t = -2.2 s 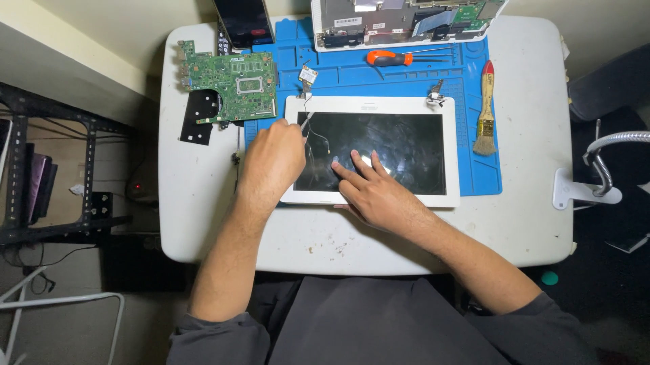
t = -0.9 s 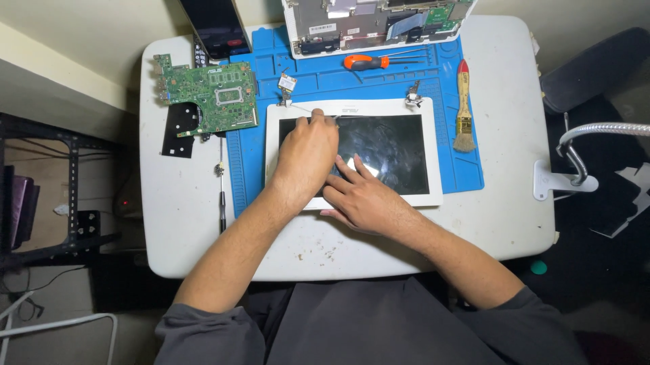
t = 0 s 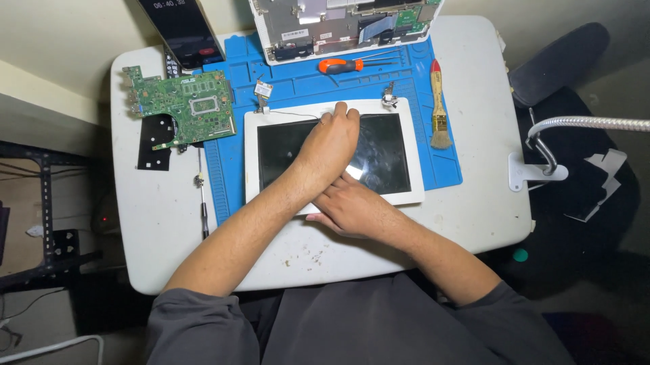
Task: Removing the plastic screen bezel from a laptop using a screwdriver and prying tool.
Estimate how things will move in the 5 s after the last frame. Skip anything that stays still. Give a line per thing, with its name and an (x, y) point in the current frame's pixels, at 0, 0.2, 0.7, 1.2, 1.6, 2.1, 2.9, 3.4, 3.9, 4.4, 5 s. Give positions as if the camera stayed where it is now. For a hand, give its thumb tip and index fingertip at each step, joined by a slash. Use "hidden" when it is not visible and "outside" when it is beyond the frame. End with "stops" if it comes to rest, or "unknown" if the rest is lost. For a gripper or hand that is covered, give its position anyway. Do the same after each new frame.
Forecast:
small white hinge cover: (388, 99) (388, 99) (388, 99) (389, 97) (388, 92) (387, 97) (379, 96) (382, 80) (384, 66) stops
small white hinge cover: (264, 109) (264, 109) (264, 109) (264, 109) (264, 109) (264, 109) (264, 109) (264, 109) (264, 109) (265, 107) (350, 65)
left hand: (343, 127)/(347, 125) (339, 133)/(343, 128) (298, 168)/(284, 156) (300, 169)/(291, 159) stops
right hand: (308, 218)/(309, 194) (310, 227)/(312, 196) (395, 115)/(400, 92) (385, 79)/(385, 84) (384, 76)/(384, 86) (387, 98)/(383, 76) (392, 99)/(378, 97) (375, 71)/(372, 50) (267, 118)/(268, 102) (265, 113)/(270, 104) (338, 77)/(347, 69)

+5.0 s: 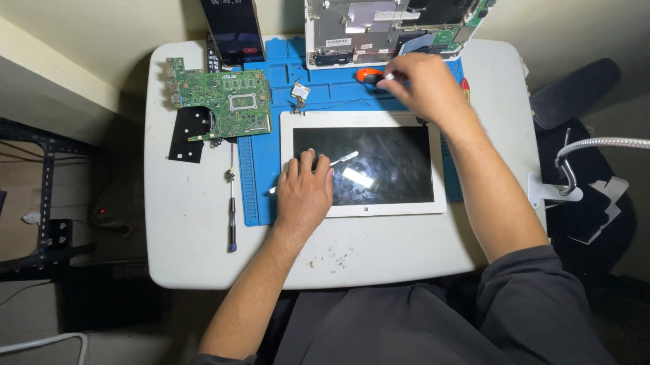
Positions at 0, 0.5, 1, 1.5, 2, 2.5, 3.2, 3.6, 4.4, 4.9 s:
white plastic screen bezel: (363, 163) (363, 163) (364, 162) (364, 164) (367, 164) (371, 186) (402, 89) (403, 16) (398, 25) (402, 35)
metal prying tool: (317, 171) (313, 166) (283, 148) (285, 149) (286, 148) (285, 173) (223, 127) (289, 13) (292, 20) (359, 94)
small white hinge cover: (390, 76) (423, 75) stops
left hand: (329, 170)/(322, 162) (322, 167)/(311, 157) (292, 161)/(279, 151) (290, 161)/(281, 155) (289, 159)/(281, 153) (289, 182)/(279, 175) (264, 120)/(247, 123) (301, 18)/(301, 26) (308, 27)/(300, 18) (364, 97)/(368, 93)
right hand: (378, 86)/(387, 79) (455, 86)/(451, 87) (431, 148)/(451, 126) (426, 149)/(450, 129) (439, 144)/(448, 126) (442, 165)/(453, 144) (500, 111)/(564, 63) (481, 22)/outside (460, 45)/(505, 1) (449, 121)/(454, 82)

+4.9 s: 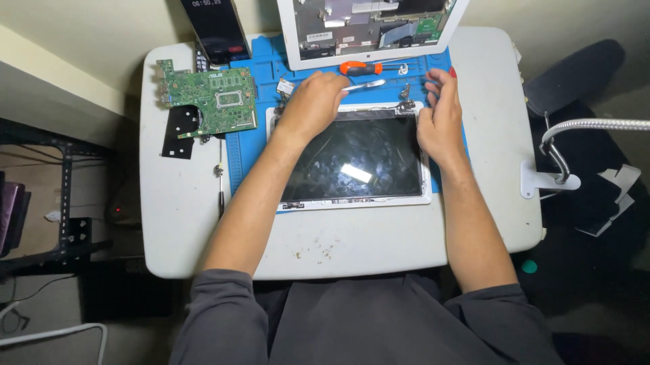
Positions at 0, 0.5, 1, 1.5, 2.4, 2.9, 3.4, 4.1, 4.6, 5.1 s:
metal prying tool: (345, 89) (387, 81) (383, 84) (381, 96) stops
blue-capped precision screwdriver: (221, 193) (221, 193) (221, 193) (221, 193) (222, 205) (222, 211) (193, 154) (228, 113) (234, 107) (250, 104)
wooden brush with red tip: (453, 75) (453, 75) (463, 101) (470, 88) (442, 69) stops
left hand: (345, 92)/(350, 87) (376, 79)/(382, 85) (386, 90)/(381, 84) (326, 138)/(328, 137) (245, 150)/(232, 161) (219, 232)/(212, 236) (159, 115)/(174, 128) (205, 92)/(222, 102) (215, 87)/(230, 97) (245, 90)/(260, 96)
right hand: (432, 113)/(434, 73) (446, 110)/(452, 77) (437, 127)/(463, 105) (449, 100)/(477, 88) (415, 95)/(427, 89) (328, 207)/(330, 148) (328, 217)/(320, 150) (336, 217)/(321, 151) stops

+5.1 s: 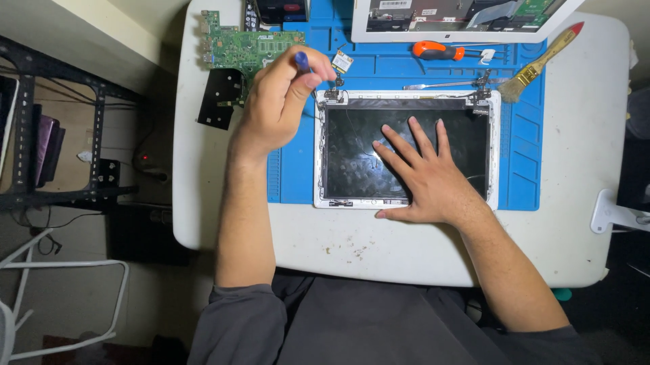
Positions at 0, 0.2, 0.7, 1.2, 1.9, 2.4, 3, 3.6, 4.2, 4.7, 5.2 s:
blue-capped precision screwdriver: (310, 83) (317, 84) (323, 80) (328, 82) (323, 85) (319, 85) (312, 88) (314, 91) (314, 88) (287, 83) (348, 102)
left hand: (312, 70)/(325, 78) (322, 82)/(330, 85) (346, 83)/(311, 82) (317, 77)/(332, 50) (325, 89)/(323, 61) (338, 85)/(314, 61) (336, 89)/(300, 59) (313, 95)/(298, 52) (308, 84)/(290, 44) (286, 66)/(211, 36) (344, 89)/(290, 50)
right hand: (376, 217)/(374, 142) (377, 218)/(375, 142) (377, 218)/(375, 142) (378, 219)/(376, 143) (378, 219)/(376, 142) (384, 207)/(377, 143) (383, 195)/(378, 142) (385, 193)/(378, 142) (383, 192)/(377, 143) (391, 166)/(397, 136) (406, 151)/(403, 155)

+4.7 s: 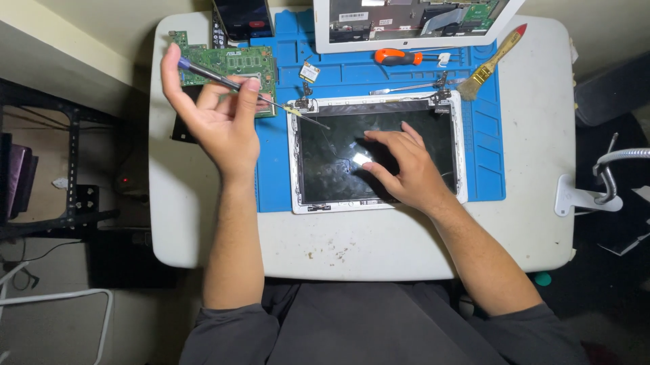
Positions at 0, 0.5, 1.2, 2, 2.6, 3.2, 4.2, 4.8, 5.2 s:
blue-capped precision screwdriver: (251, 93) (307, 107) (283, 101) (286, 114) (287, 114) (280, 107) (250, 150) (255, 171) (263, 187)
left hand: (252, 78)/(175, 54) (309, 97)/(254, 62) (281, 87)/(217, 60) (274, 101)/(212, 63) (275, 105)/(218, 55) (268, 93)/(207, 56) (259, 146)/(211, 121) (262, 169)/(224, 147) (270, 185)/(234, 161)
right hand: (363, 167)/(366, 137) (375, 151)/(373, 155) (484, 138)/(487, 136) (487, 145)/(490, 141) (491, 142)/(493, 138) (492, 143)/(494, 138) (363, 193)/(366, 158) (363, 223)/(354, 172) (363, 220)/(354, 172)

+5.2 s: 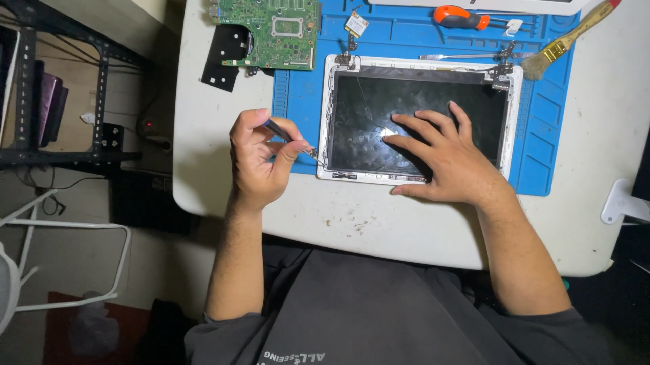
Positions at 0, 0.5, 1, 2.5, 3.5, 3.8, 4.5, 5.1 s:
blue-capped precision screwdriver: (294, 142) (296, 145) (326, 165) (318, 157) (314, 159) (327, 155) stops
left hand: (301, 142)/(268, 110) (301, 145)/(272, 116) (331, 170)/(345, 163) (332, 161)/(314, 144) (327, 164)/(310, 145) (328, 164)/(331, 144) (336, 164)/(332, 148) (334, 164)/(325, 147)

